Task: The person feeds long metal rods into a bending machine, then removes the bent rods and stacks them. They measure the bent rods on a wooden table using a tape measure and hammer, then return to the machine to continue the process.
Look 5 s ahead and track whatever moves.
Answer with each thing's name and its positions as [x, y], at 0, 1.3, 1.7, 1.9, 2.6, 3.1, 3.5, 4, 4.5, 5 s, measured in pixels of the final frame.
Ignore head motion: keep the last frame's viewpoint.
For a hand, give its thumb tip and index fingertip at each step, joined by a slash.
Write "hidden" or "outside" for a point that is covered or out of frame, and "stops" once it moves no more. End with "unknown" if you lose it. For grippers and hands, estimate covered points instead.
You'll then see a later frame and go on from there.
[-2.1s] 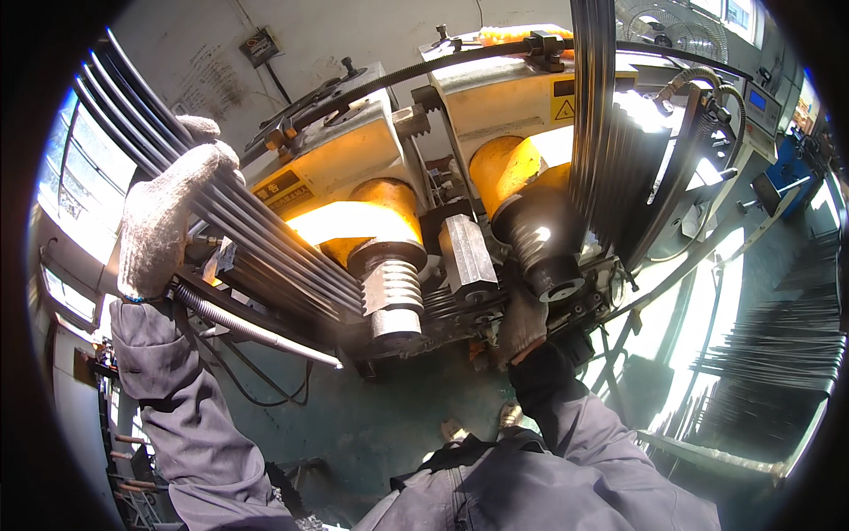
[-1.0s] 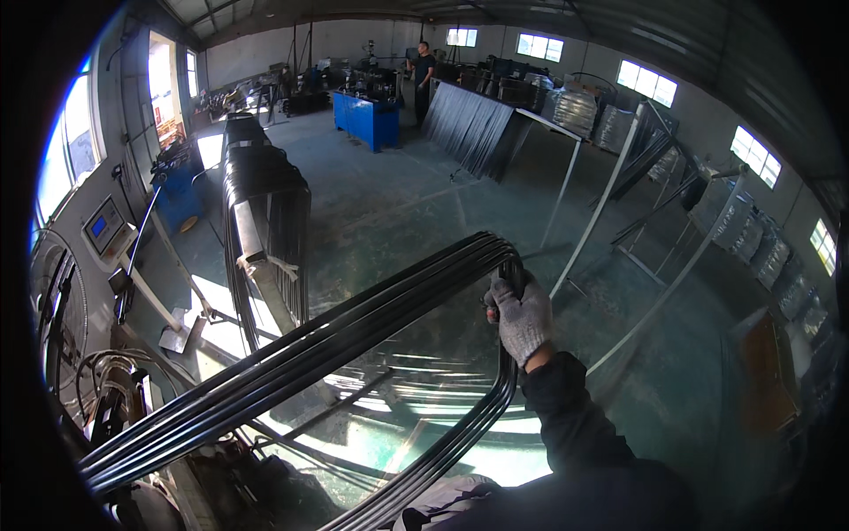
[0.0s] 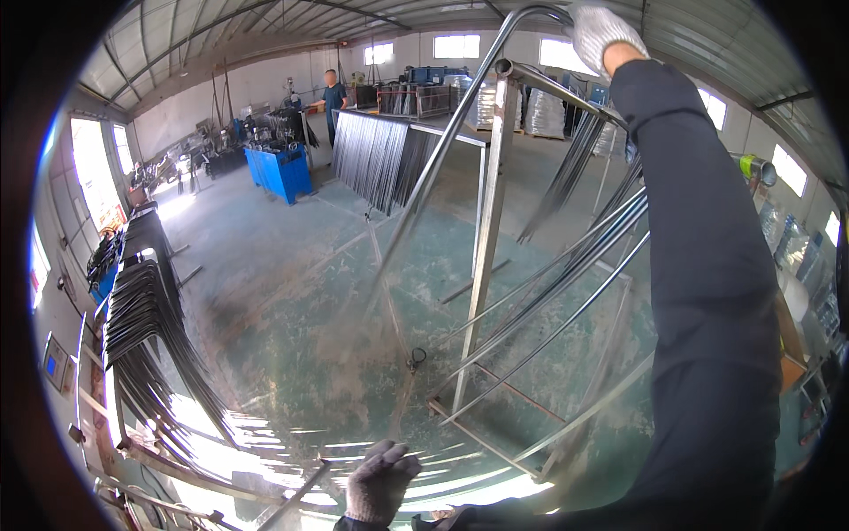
left hand: [373, 459]/[385, 449] outside unknown
right hand: [576, 30]/[577, 22] [489, 241]/[484, 237] outside unknown

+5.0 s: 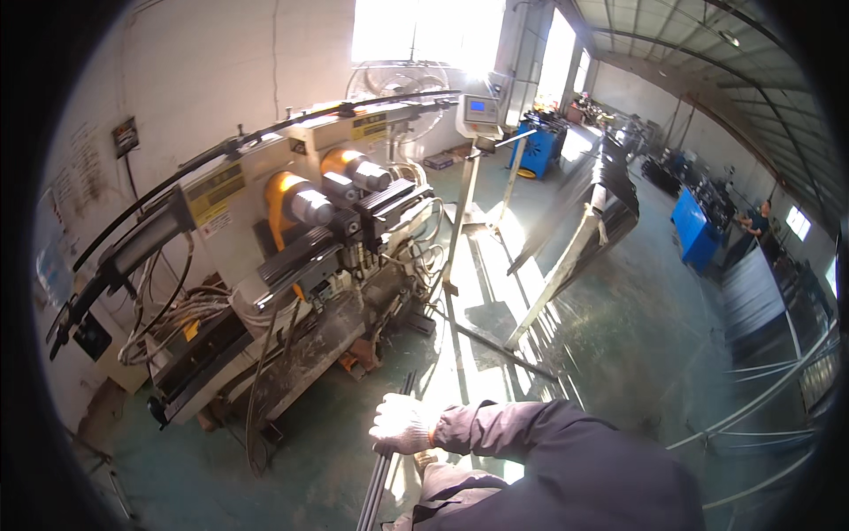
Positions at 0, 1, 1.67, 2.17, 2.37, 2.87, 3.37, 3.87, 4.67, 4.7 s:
bundle of long dark metal rods: [374, 491] [414, 290] [313, 272] [327, 238] [337, 230] [343, 205] [343, 210] [340, 184] [174, 262] [170, 263]
left hand: outside [222, 322]/[238, 319] [153, 332]/[162, 321] [202, 344]/[211, 345] [206, 332]/[221, 333] [184, 355]/[188, 372] [212, 319]/[216, 325] [218, 310]/[233, 306] [122, 424]/[126, 412] [119, 427]/[123, 416]
right hand: [390, 435]/[388, 431] [423, 314]/[421, 303] [389, 236]/[385, 245] [360, 222]/[353, 221] [357, 225]/[354, 226] [348, 229]/[346, 231] [357, 222]/[351, 235] [367, 244]/[367, 265] [387, 367]/[390, 373] [382, 369]/[385, 375]

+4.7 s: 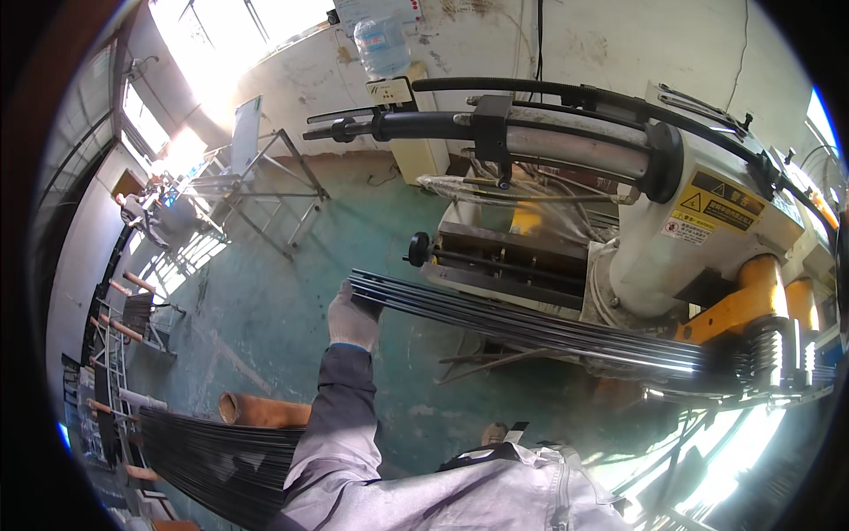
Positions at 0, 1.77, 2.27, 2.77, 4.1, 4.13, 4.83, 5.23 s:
bundle of long dark metal rods: [650, 352] [764, 367] [764, 367] [768, 371] [784, 369] stops
left hand: [348, 281]/[366, 274] [548, 384]/[550, 391] [518, 398]/[517, 392] [520, 324]/[509, 321] unknown
right hand: [618, 463]/[614, 471] [652, 474]/[646, 480] [677, 502]/[671, 507] [808, 374]/[814, 370] unknown

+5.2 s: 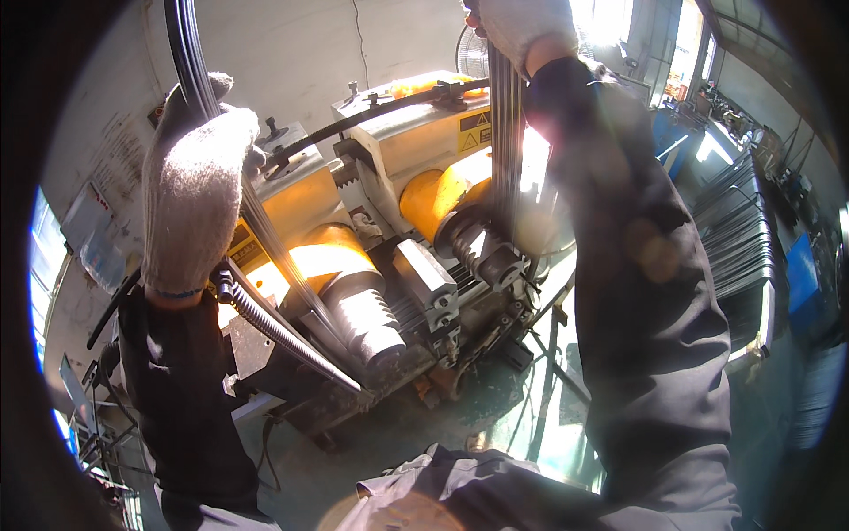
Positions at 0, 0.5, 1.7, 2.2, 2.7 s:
bundle of long dark metal rods: [431, 295] [431, 297] [436, 304] [456, 378] outside
left hand: [239, 122]/[231, 100] [221, 146]/[218, 130] [201, 187]/[200, 160] unknown
right hand: [485, 28]/[488, 12] [490, 33]/[496, 19] [444, 284]/[441, 277] [486, 322]/[476, 317] [699, 525]/[687, 529]

